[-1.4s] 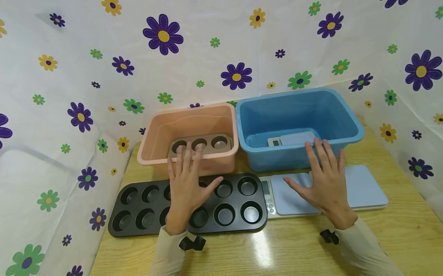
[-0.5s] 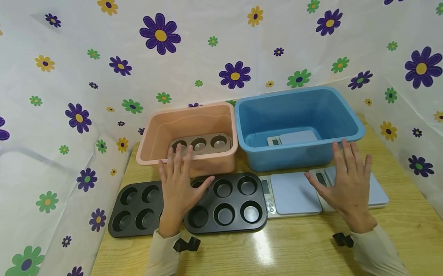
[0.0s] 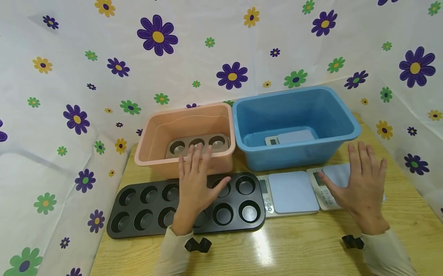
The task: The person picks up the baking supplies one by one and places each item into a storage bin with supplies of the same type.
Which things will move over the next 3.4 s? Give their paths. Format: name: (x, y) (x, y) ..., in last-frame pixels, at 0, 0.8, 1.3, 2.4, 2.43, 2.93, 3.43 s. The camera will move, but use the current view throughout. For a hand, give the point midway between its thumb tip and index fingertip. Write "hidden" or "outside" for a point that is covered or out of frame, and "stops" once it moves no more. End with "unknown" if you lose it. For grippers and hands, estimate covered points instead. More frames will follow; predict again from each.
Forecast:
left hand: (221, 162) (244, 162) (248, 159) (250, 152) stops
right hand: (333, 160) (358, 166) (367, 171) (363, 180) (364, 180) (366, 178) (367, 174)

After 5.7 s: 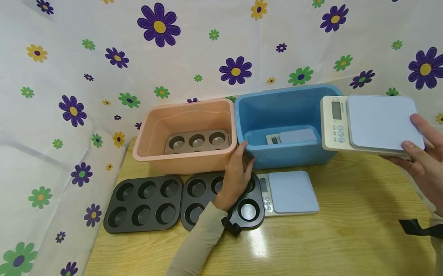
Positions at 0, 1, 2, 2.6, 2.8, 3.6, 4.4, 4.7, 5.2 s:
white digital kitchen scale: hidden (315, 99) (297, 120) (296, 126) (296, 127) (295, 134) stops

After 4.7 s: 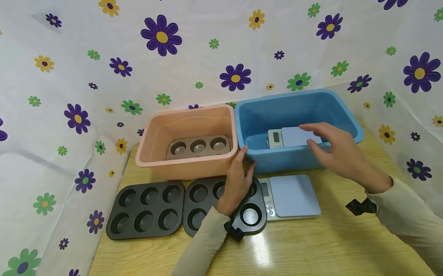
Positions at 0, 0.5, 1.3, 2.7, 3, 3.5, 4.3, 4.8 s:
right hand: (302, 136) (312, 152) (315, 176) (313, 195) (313, 196) (313, 194) (310, 190) (308, 192)

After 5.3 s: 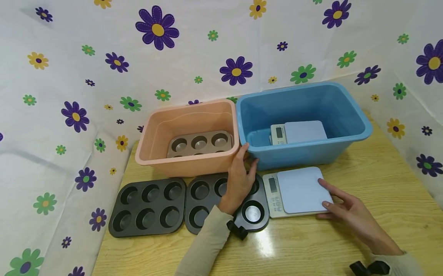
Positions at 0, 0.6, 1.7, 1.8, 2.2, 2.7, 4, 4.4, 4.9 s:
white digital kitchen scale: (297, 192) (314, 185) (333, 175) (333, 173) (336, 160) (328, 134) (309, 105) (303, 106) (300, 116)
right hand: (319, 188) (338, 184) (364, 176) (365, 175) (369, 164) (363, 137) (334, 100) (323, 98) (317, 105)

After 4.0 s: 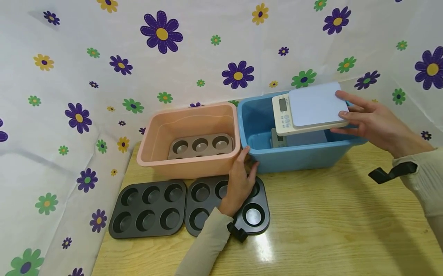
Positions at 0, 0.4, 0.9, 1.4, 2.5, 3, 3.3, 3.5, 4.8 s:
white digital kitchen scale: (310, 109) (304, 109) (301, 119) (300, 125) (304, 128) stops
left hand: (255, 156) (255, 156) (254, 156) (254, 156) (255, 155) (253, 157) (252, 159) (250, 161) (239, 166)
right hand: (334, 104) (323, 102) (317, 109) (317, 116) (320, 118) (323, 116) (324, 115) (322, 118) (281, 136)

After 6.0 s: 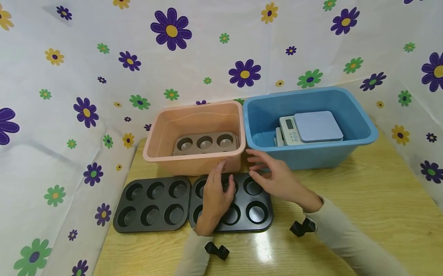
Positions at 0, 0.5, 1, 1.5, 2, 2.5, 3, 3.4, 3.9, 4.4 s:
left hand: (230, 167) (224, 168) (217, 168) (216, 168) (202, 168) (162, 172) (144, 183) (129, 190) (123, 200) (123, 206)
right hand: (249, 161) (242, 160) (239, 159) (237, 155) stops

